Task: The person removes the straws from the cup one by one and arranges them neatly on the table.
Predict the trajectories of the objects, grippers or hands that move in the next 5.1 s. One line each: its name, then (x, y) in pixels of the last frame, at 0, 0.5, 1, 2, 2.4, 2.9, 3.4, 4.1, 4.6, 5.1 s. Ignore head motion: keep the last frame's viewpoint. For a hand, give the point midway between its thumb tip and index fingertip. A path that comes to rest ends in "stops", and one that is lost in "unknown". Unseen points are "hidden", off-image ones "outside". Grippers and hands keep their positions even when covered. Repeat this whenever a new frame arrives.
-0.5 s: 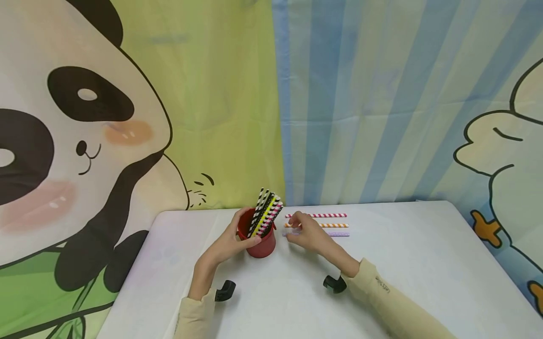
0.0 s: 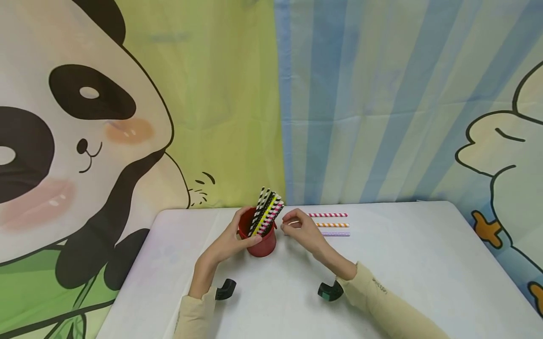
pink and white striped straw: (270, 219) (270, 219) (270, 219) (269, 218) (273, 214) (280, 207) (287, 201) (301, 191) (309, 197) (314, 216)
right hand: (280, 225) (272, 221) (269, 220) (269, 217) (273, 210) (282, 201) (293, 194) (308, 185) (309, 189) (304, 213)

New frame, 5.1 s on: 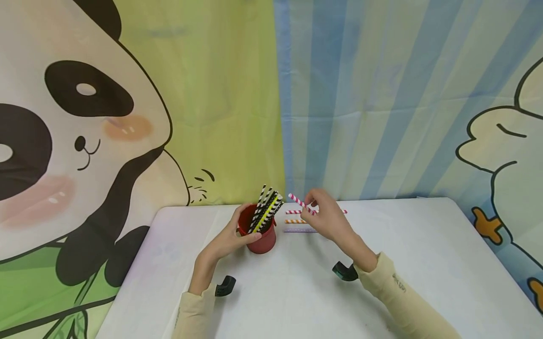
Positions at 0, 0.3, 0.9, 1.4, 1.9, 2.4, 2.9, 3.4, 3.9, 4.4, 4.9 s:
pink and white striped straw: (314, 213) (317, 224) (319, 241) stops
right hand: (304, 211) (306, 227) (304, 238) (303, 238) (301, 238) (302, 239) (301, 237) (293, 234) (282, 228) (274, 217) (269, 217)

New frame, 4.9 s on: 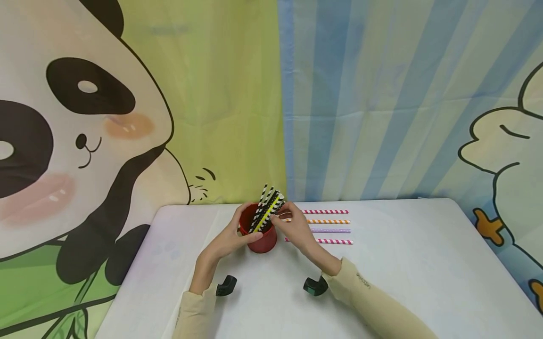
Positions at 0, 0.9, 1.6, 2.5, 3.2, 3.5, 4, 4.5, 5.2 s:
black and white striped straw: (271, 215) (271, 214) (272, 212) (281, 202) (289, 195) (292, 192) (297, 189) (307, 190) (311, 218)
right hand: (271, 216) (269, 214) (273, 206) (286, 194) (296, 188) (300, 186) (305, 184) (310, 183) (300, 215)

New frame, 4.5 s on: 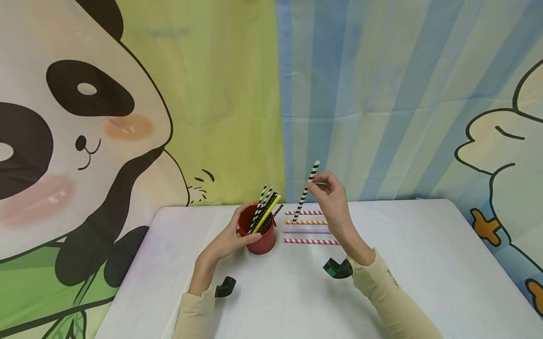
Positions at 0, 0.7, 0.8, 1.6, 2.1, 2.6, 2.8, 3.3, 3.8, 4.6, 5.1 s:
black and white striped straw: (305, 191) (310, 218) (313, 226) (318, 252) stops
right hand: (309, 184) (299, 215) (300, 221) (300, 249) (299, 252) (299, 250) (299, 250) (300, 249) (299, 250) (283, 244) (275, 222)

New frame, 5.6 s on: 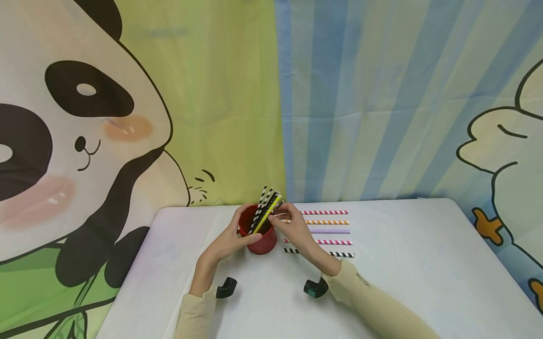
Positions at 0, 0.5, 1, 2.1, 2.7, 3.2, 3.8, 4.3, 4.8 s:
yellow straw: (266, 216) (268, 216) (268, 216) (271, 212) (277, 206) (291, 192) (308, 192) (313, 216) (318, 243)
right hand: (269, 215) (266, 212) (267, 211) (272, 207) (280, 198) (296, 184) (305, 183) (301, 213) (302, 242)

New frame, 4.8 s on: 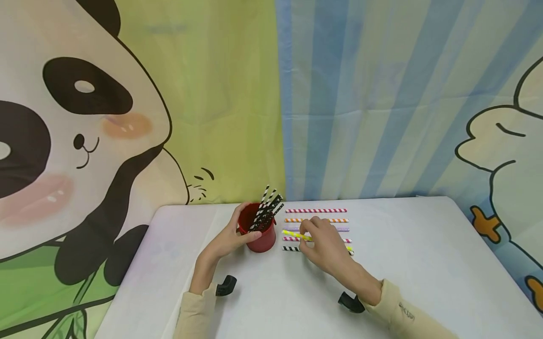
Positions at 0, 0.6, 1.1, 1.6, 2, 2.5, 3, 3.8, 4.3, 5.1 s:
yellow straw: (317, 241) (320, 258) stops
right hand: (301, 240) (303, 257) (302, 260) (301, 261) (301, 261) (301, 260) (297, 257) (279, 236) (272, 220) (269, 219)

